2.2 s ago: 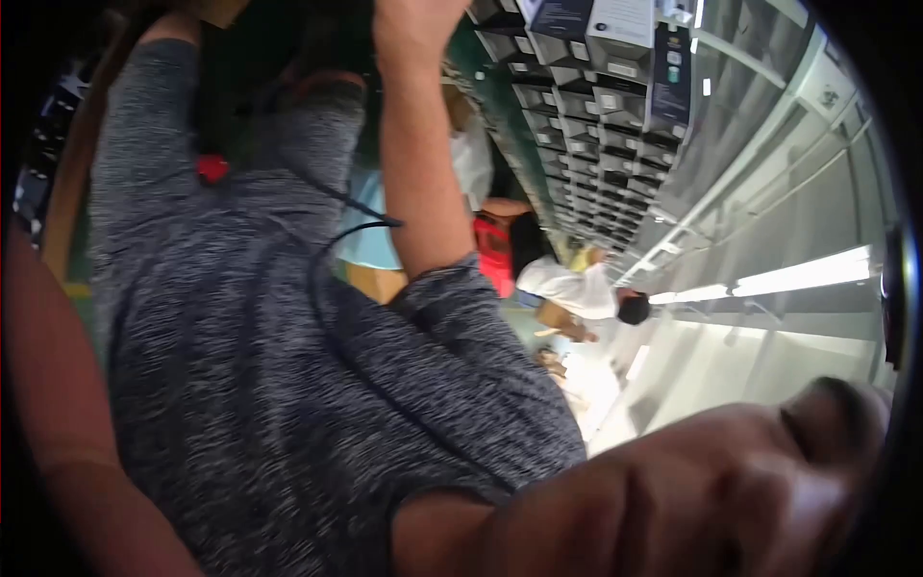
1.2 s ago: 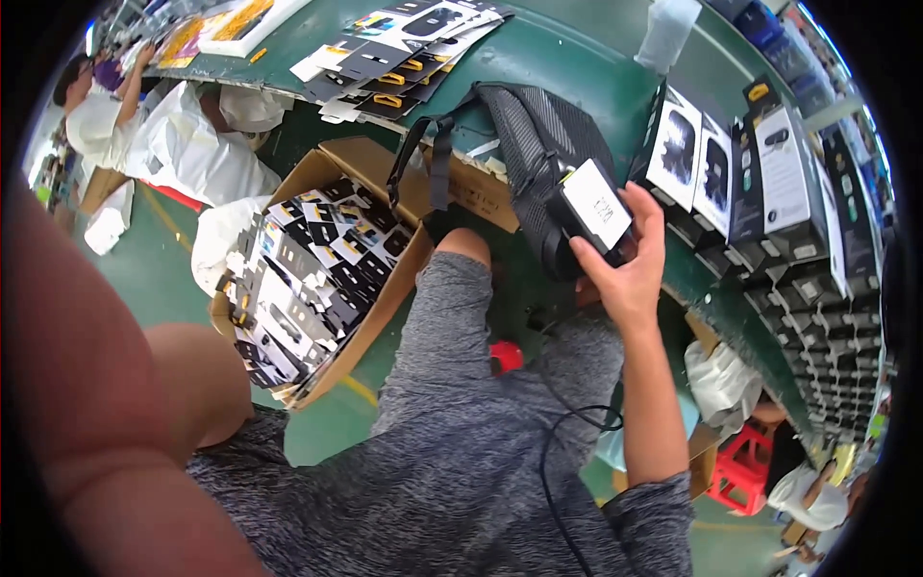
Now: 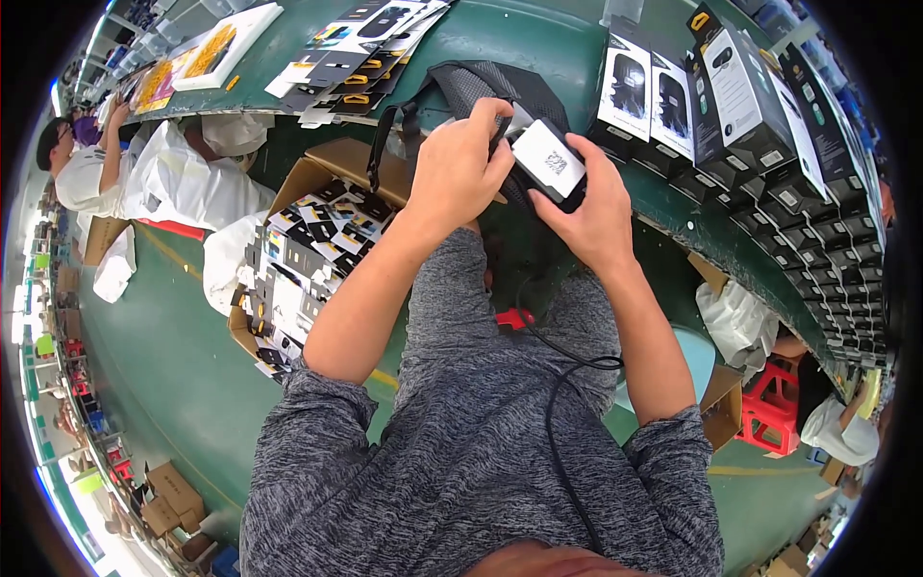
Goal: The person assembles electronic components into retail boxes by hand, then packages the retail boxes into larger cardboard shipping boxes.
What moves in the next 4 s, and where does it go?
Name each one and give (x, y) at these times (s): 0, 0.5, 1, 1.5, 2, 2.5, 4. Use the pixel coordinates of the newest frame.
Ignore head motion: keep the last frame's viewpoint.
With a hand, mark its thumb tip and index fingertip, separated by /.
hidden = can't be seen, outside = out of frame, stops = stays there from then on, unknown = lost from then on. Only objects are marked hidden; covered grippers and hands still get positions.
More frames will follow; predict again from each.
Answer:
black mesh waist bag: (498, 108) (498, 108) (498, 108) (498, 108) (512, 154) (517, 151) (724, 408)
small black device with white QR label: (548, 160) (542, 154) (545, 151) (550, 153) (564, 173) (559, 167) hidden
left hand: (506, 147)/(502, 116) (523, 148)/(522, 120) (515, 139)/(534, 131) (544, 183)/(539, 169) (474, 90)/(490, 76) (479, 85)/(486, 78) (709, 340)/(713, 339)
right hand: (542, 192)/(574, 137) (545, 198)/(558, 141) (574, 172)/(567, 157) (582, 155)/(585, 136) (505, 119)/(495, 105) (502, 104)/(493, 99) (731, 461)/(730, 464)

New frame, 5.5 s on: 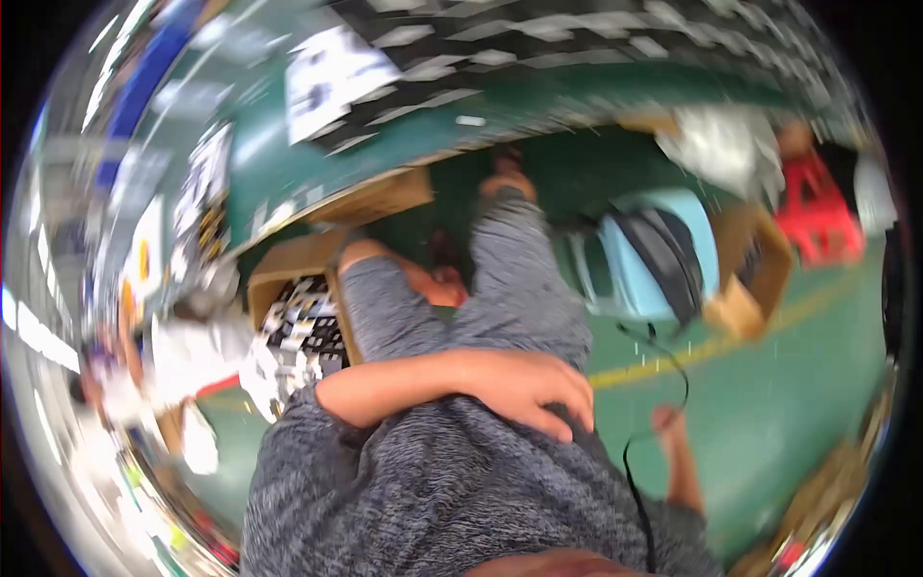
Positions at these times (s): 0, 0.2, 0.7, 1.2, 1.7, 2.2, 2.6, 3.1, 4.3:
black and white retail box: (202, 188) (202, 188) (202, 188) (202, 192) (201, 188) (325, 229) (366, 254) (363, 258) (384, 284)
left hand: (562, 444)/(585, 429) (479, 509)/(524, 484) outside (174, 211)/(152, 217) (175, 205)/(165, 211) (328, 313)/(314, 288) (278, 284)/(325, 218) (332, 409)/(320, 236) (346, 351)/(262, 277)
right hand: (654, 410)/(651, 416) (616, 401)/(615, 404) (678, 330)/(673, 326) (487, 269)/(485, 260) (486, 250)/(484, 248) (361, 280)/(341, 221) (371, 316)/(345, 274) (317, 356)/(262, 296) (363, 354)/(283, 275)

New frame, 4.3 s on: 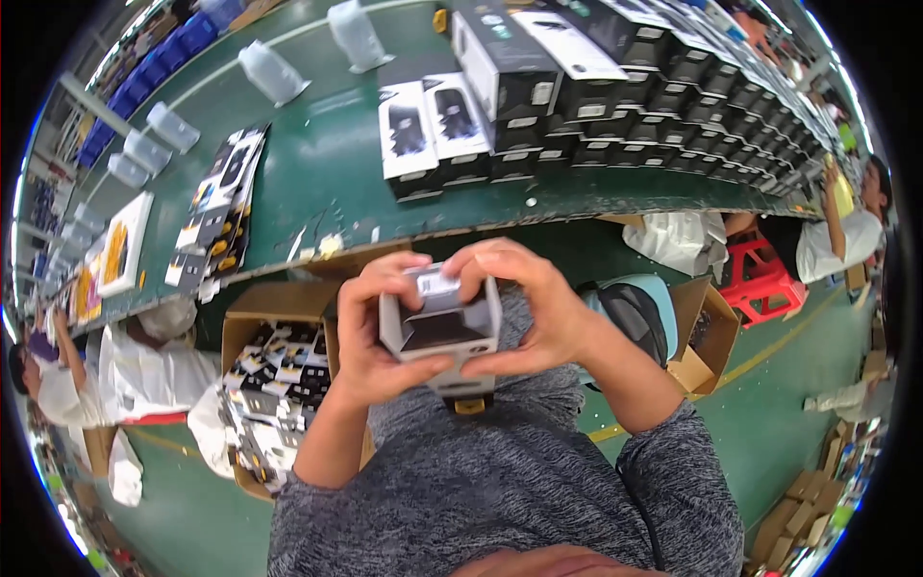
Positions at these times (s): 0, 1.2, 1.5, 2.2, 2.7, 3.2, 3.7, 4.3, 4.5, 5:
black and white retail box: (444, 325) (480, 394) (411, 377) (408, 375) (373, 395) (436, 100) (458, 102) stops
black and white retail box: (219, 195) (219, 195) (219, 195) (219, 195) (219, 195) (219, 195) (219, 195) (229, 185) (242, 168) (231, 173)
left hand: (454, 365)/(400, 277) (489, 456)/(477, 290) (450, 383)/(451, 315) (446, 374)/(447, 314) (446, 477)/(364, 323) (413, 163)/(472, 115) (450, 157)/(454, 85) (220, 217)/(192, 217) (244, 204)/(205, 197) (224, 206)/(187, 184)
right hand: (467, 370)/(465, 271) (501, 394)/(518, 276) (452, 379)/(442, 317) (443, 356)/(433, 313) (465, 357)/(447, 307) (508, 319)/(506, 311) (517, 314)/(513, 309) (515, 313)/(511, 310) (516, 315)/(512, 311) (504, 316)/(502, 311)

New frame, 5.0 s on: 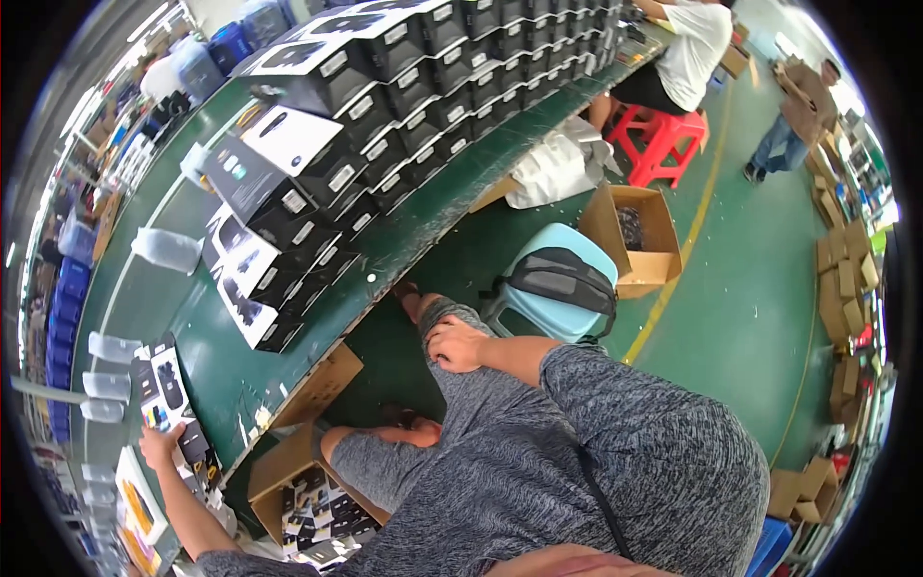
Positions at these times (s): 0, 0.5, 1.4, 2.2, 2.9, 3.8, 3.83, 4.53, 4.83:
black and white retail box: (166, 401) (137, 439) (337, 437) (341, 442) (335, 472) (338, 483) (339, 479) (368, 478) (400, 459)
left hand: (180, 429)/(143, 430) (172, 488)/(149, 480) (356, 524)/(343, 401) (403, 510)/(293, 422) (354, 514)/(269, 477) (388, 531)/(334, 515) (392, 527)/(337, 513) (423, 545)/(307, 456) (435, 525)/(320, 450)
right hand: (441, 363)/(437, 360) (429, 380)/(423, 370) (356, 412)/(297, 378) (384, 453)/(339, 441) (399, 495)/(308, 421) (384, 528)/(364, 510) (383, 528)/(368, 507) (367, 499)/(322, 432) (366, 479)/(331, 439)

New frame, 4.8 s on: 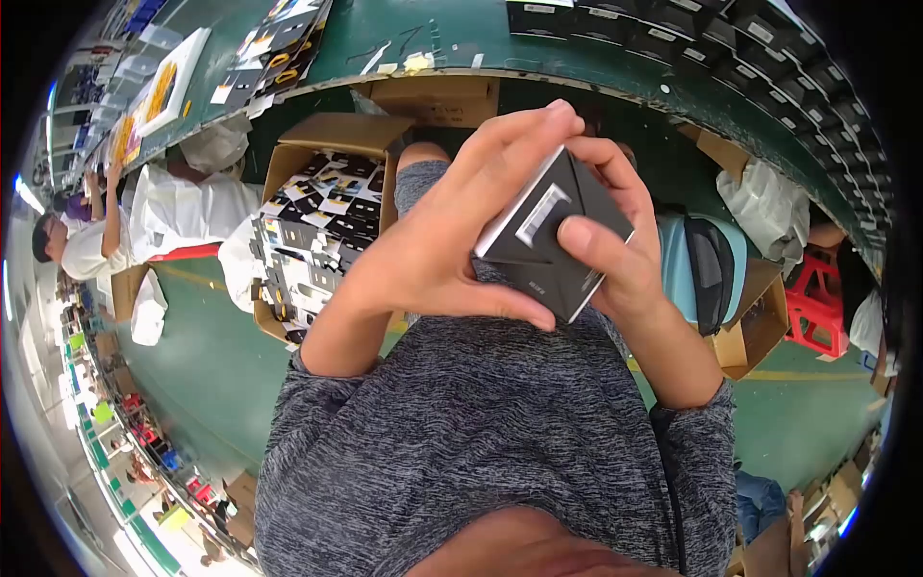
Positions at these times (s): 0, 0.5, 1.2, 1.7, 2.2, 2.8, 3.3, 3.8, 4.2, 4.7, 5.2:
black and white retail box: (555, 235) (496, 223) (489, 213) (500, 216) (439, 51) outside outside outside stops
black and white retail box: (271, 40) (271, 40) (271, 40) (271, 40) (271, 40) (271, 40) (271, 40) (296, 7) outside (516, 103) (529, 144)
left hand: (552, 340)/(583, 137) (551, 293)/(574, 161) (539, 287)/(574, 155) (544, 298)/(573, 143) (460, 141)/(558, 64) outside (551, 17)/outside (320, 8)/(273, 15) (298, 5)/(268, 7) (489, 215)/(481, 167) (504, 276)/(559, 84)
right hand: (570, 220)/(558, 142) (551, 222)/(516, 161) (530, 205)/(521, 156) (569, 198)/(526, 150) (560, 210)/(559, 166) (595, 198)/(593, 193) (600, 196)/(597, 193) (598, 194)/(595, 192) (594, 194)/(592, 193) (540, 169)/(542, 106) (573, 173)/(591, 94)

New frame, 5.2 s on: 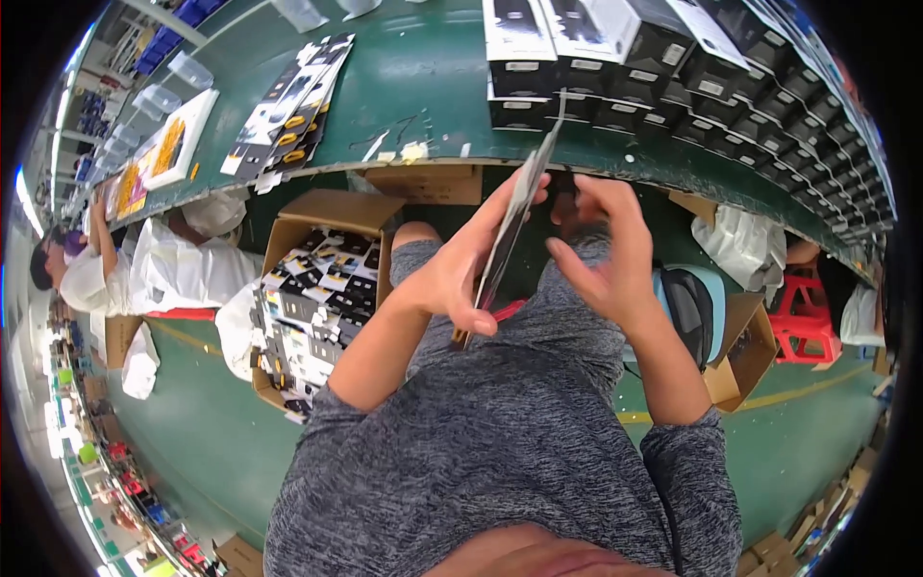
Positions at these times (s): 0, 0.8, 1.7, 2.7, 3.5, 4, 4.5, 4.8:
black and white retail box: (511, 231) (524, 260) (540, 294) (517, 293) (512, 289) (421, 103) (458, 78) (458, 67)
left hand: (497, 343)/(534, 171) (529, 339)/(494, 176) (546, 364)/(561, 268) (530, 299)/(527, 210) (514, 299)/(520, 212) (418, 151)/(471, 95) (470, 120)/(475, 51) (474, 119)/(472, 37)
right hand: (549, 249)/(560, 178) (535, 327)/(565, 183) (567, 371)/(591, 281) (576, 315)/(587, 188) (599, 287)/(530, 220) (565, 278)/(565, 245) (581, 259)/(582, 256) (579, 255)/(579, 254)

